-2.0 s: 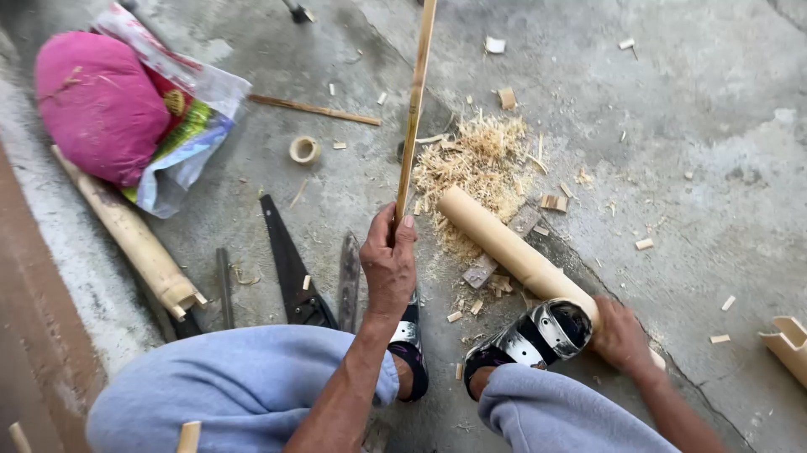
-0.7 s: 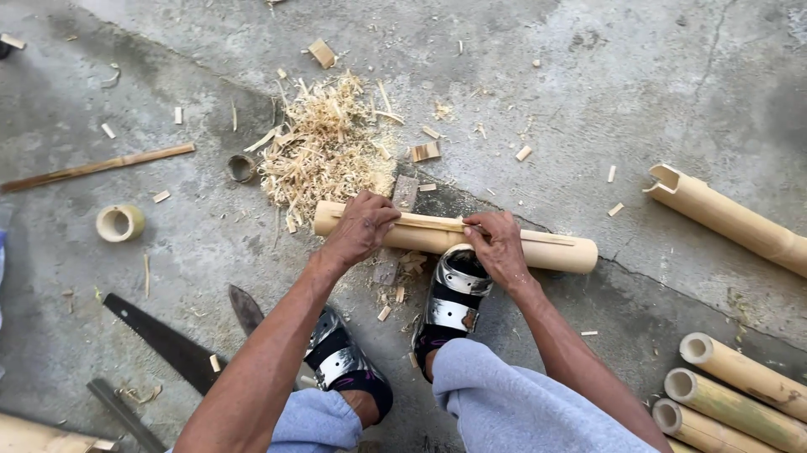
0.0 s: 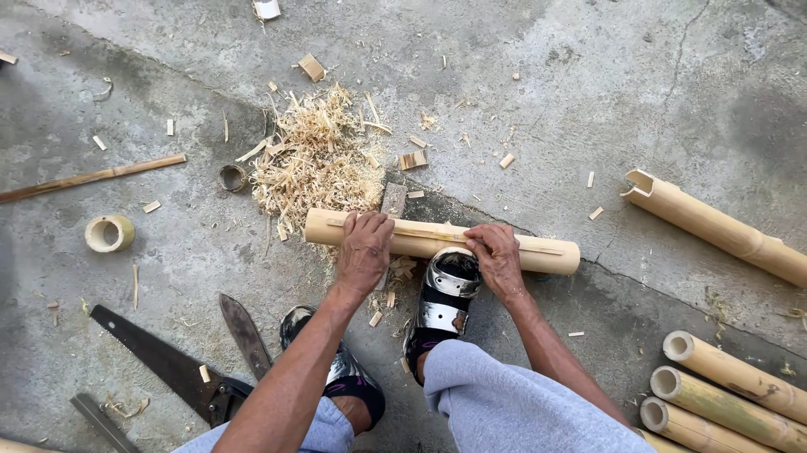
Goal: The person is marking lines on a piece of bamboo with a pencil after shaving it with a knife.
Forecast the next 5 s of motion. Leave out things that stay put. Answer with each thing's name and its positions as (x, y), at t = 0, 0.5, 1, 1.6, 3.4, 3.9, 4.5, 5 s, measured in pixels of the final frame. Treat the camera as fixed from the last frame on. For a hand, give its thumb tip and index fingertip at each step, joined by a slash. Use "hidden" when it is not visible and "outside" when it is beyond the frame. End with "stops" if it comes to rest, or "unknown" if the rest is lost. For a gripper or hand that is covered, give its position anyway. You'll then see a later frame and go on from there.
left hand: (393, 235)/(394, 223) (402, 242)/(404, 230) (389, 244)/(395, 235) (389, 241)/(394, 233) outside outside outside outside

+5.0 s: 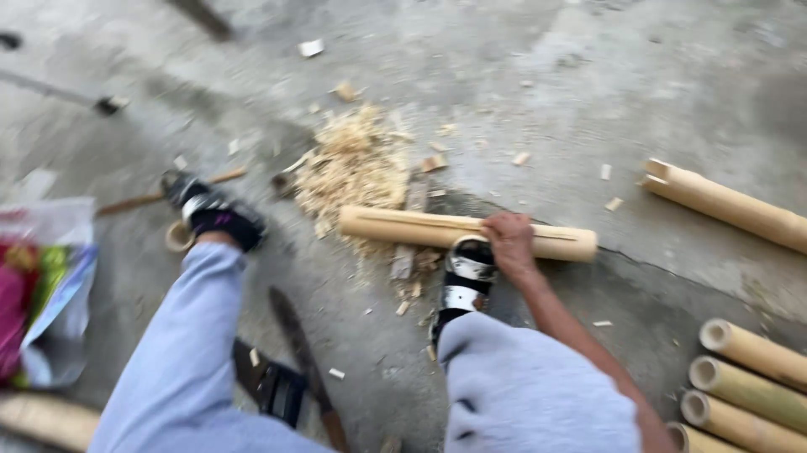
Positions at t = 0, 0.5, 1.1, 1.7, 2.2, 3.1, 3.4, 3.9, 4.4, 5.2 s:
thick pale bamboo tube: (467, 234) (478, 223) (473, 224) (477, 230) (486, 229) (464, 226) (471, 223) (465, 222) (470, 228) (458, 238)
thin bamboo strip: (464, 225) (476, 220) (474, 219) (477, 225) (486, 222) (462, 225) (467, 223) (464, 223) (468, 222) (305, 296)
yellow pencil: hidden (162, 281) (198, 275) (281, 224) (339, 210) (548, 180) (604, 199) (614, 203) (459, 219) (313, 311)
left hand: (224, 411)/(237, 419) (165, 266)/(193, 275) (215, 258)/(236, 264) (311, 215)/(309, 216) (349, 206)/(354, 204) (564, 195)/(558, 199) (605, 219)/(596, 220) (598, 223)/(589, 222) (465, 216)/(467, 202) (306, 291)/(296, 294)
right hand: (483, 229)/(484, 224) (494, 224)/(494, 217) (492, 221)/(492, 214) (489, 225)/(489, 220) (491, 223)/(492, 221) (491, 226)/(490, 221) (489, 224)/(490, 216) (485, 223)/(485, 214) (483, 222)/(480, 215) (483, 258)/(467, 221)

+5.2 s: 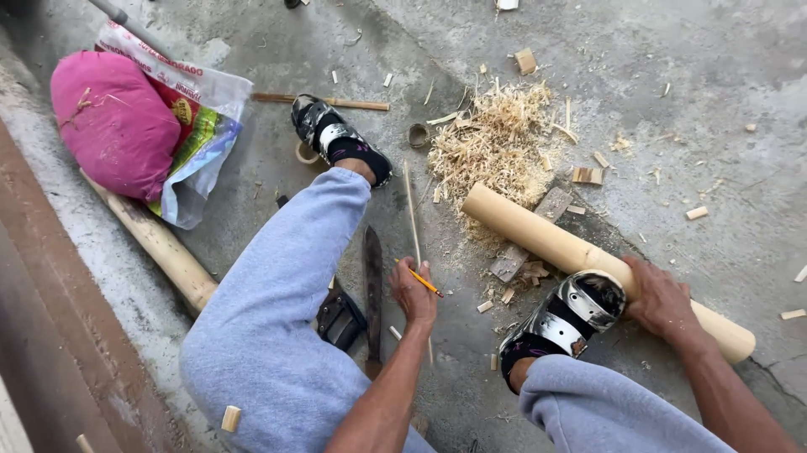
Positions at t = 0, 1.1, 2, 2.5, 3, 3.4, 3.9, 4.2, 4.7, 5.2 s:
thick pale bamboo tube: (605, 271) (643, 346) (658, 356) stops
thin bamboo strip: (419, 262) (441, 267) stops
yellow pencil: (425, 282) (502, 262) (516, 247) (519, 248) (519, 248) (516, 254) stops
left hand: (425, 261)/(415, 260) (522, 243)/(527, 235) (538, 264)/(538, 259) (543, 264)/(542, 263) (543, 265)/(542, 265) (539, 272)/(537, 271) stops
right hand: (627, 305)/(626, 257) (621, 370)/(640, 324) (600, 346)/(615, 308) (602, 347)/(614, 310) (599, 352)/(612, 310) (600, 351)/(612, 306) (587, 352)/(606, 307) (589, 350)/(603, 308) (590, 351)/(607, 304) (581, 349)/(600, 306)

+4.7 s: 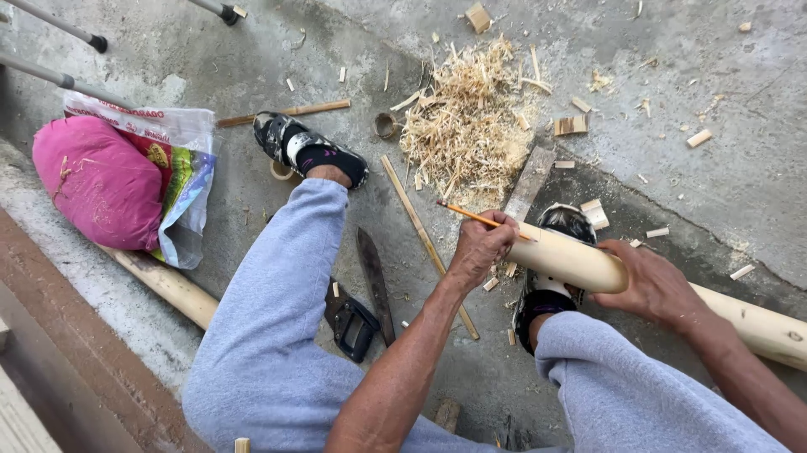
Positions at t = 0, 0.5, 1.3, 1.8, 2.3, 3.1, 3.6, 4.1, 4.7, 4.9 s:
thick pale bamboo tube: (656, 292) (659, 293) (658, 295) (658, 296) (658, 292) (659, 290) (659, 299) (659, 300) (660, 296) (744, 208)
yellow pencil: (487, 221) (489, 219) (488, 223) (485, 228) (482, 222) (481, 228) (482, 216) (485, 219) (475, 233) (430, 226)
left hand: (514, 234)/(515, 230) (515, 231)/(516, 229) (514, 237)/(515, 233) (512, 241)/(512, 241) (512, 233)/(512, 231) (510, 236)/(510, 234) (510, 228)/(511, 226) (513, 230)/(513, 230) (500, 245)/(499, 246) (462, 223)/(468, 217)
right hand: (590, 300)/(603, 248) (580, 300)/(595, 251) (583, 299)/(596, 255) (587, 295)/(601, 250) (584, 295)/(599, 250) (591, 293)/(608, 244) (591, 301)/(593, 250) (591, 302)/(595, 251) (598, 300)/(602, 249) (698, 247)/(716, 209)

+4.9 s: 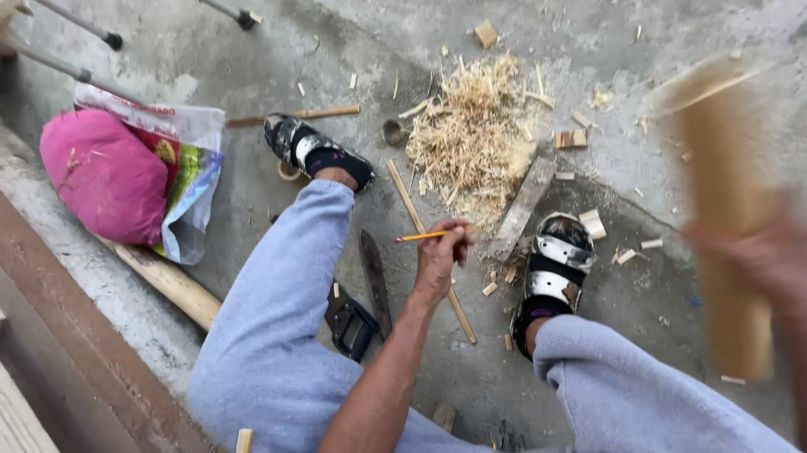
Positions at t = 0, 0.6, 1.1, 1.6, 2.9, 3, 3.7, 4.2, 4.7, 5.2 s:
thick pale bamboo tube: (729, 226) (670, 300) (670, 305) (666, 299) (665, 294) (667, 296) (662, 295) (666, 290) stops
yellow pencil: (431, 235) (505, 224) (477, 218) (509, 201) (508, 210) (504, 214) (504, 210) (502, 219) stops
left hand: (462, 233)/(468, 227) (528, 209)/(531, 210) (499, 203)/(511, 205) (537, 214)/(534, 212) (532, 226)/(531, 225) (528, 231)/(526, 231) (529, 222)/(529, 220) (527, 233)/(527, 232) (528, 233)/(528, 230) (524, 228)/(526, 228)
right hand: (687, 263)/(703, 227) (717, 306)/(688, 315) (603, 298)/(614, 252) (597, 289)/(612, 250) (600, 292)/(611, 249) (602, 292)/(611, 249) (589, 296)/(597, 243) (599, 291)/(599, 242) (582, 293)/(595, 244) (578, 291)/(591, 240)

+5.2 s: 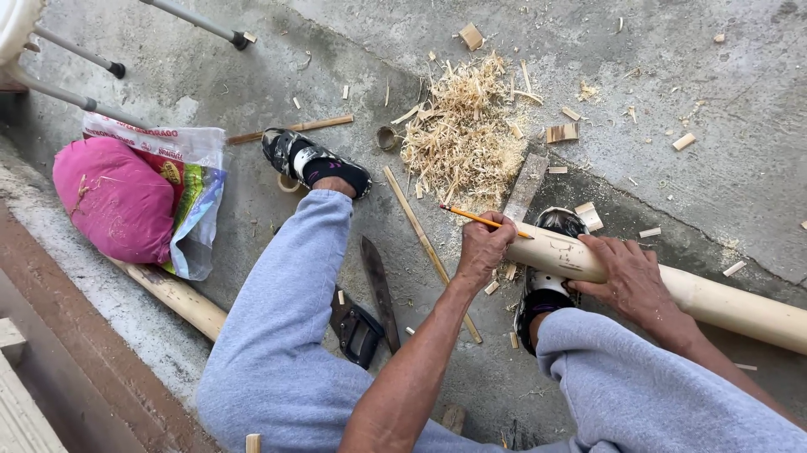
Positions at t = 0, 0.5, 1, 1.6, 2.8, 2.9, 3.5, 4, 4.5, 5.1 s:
yellow pencil: (487, 221) (486, 225) (477, 223) (491, 218) (492, 219) (492, 222) (491, 216) (490, 224) (489, 233) (464, 251)
left hand: (513, 230)/(514, 230) (511, 235)/(512, 233) (508, 230)/(506, 226) (514, 229)/(515, 230) (517, 230)/(517, 230) (515, 235)/(516, 234) (517, 227)/(517, 228) (515, 234)/(516, 234) (514, 244)/(515, 241) (488, 261)/(487, 265)
right hand: (572, 291)/(582, 239) (572, 287)/(584, 238) (572, 292)/(583, 239) (572, 294)/(581, 241) (569, 293)/(590, 242) (569, 292)/(590, 241) (569, 294)/(589, 240) (569, 292)/(588, 239) (572, 289)/(591, 240) (609, 296)/(623, 240)

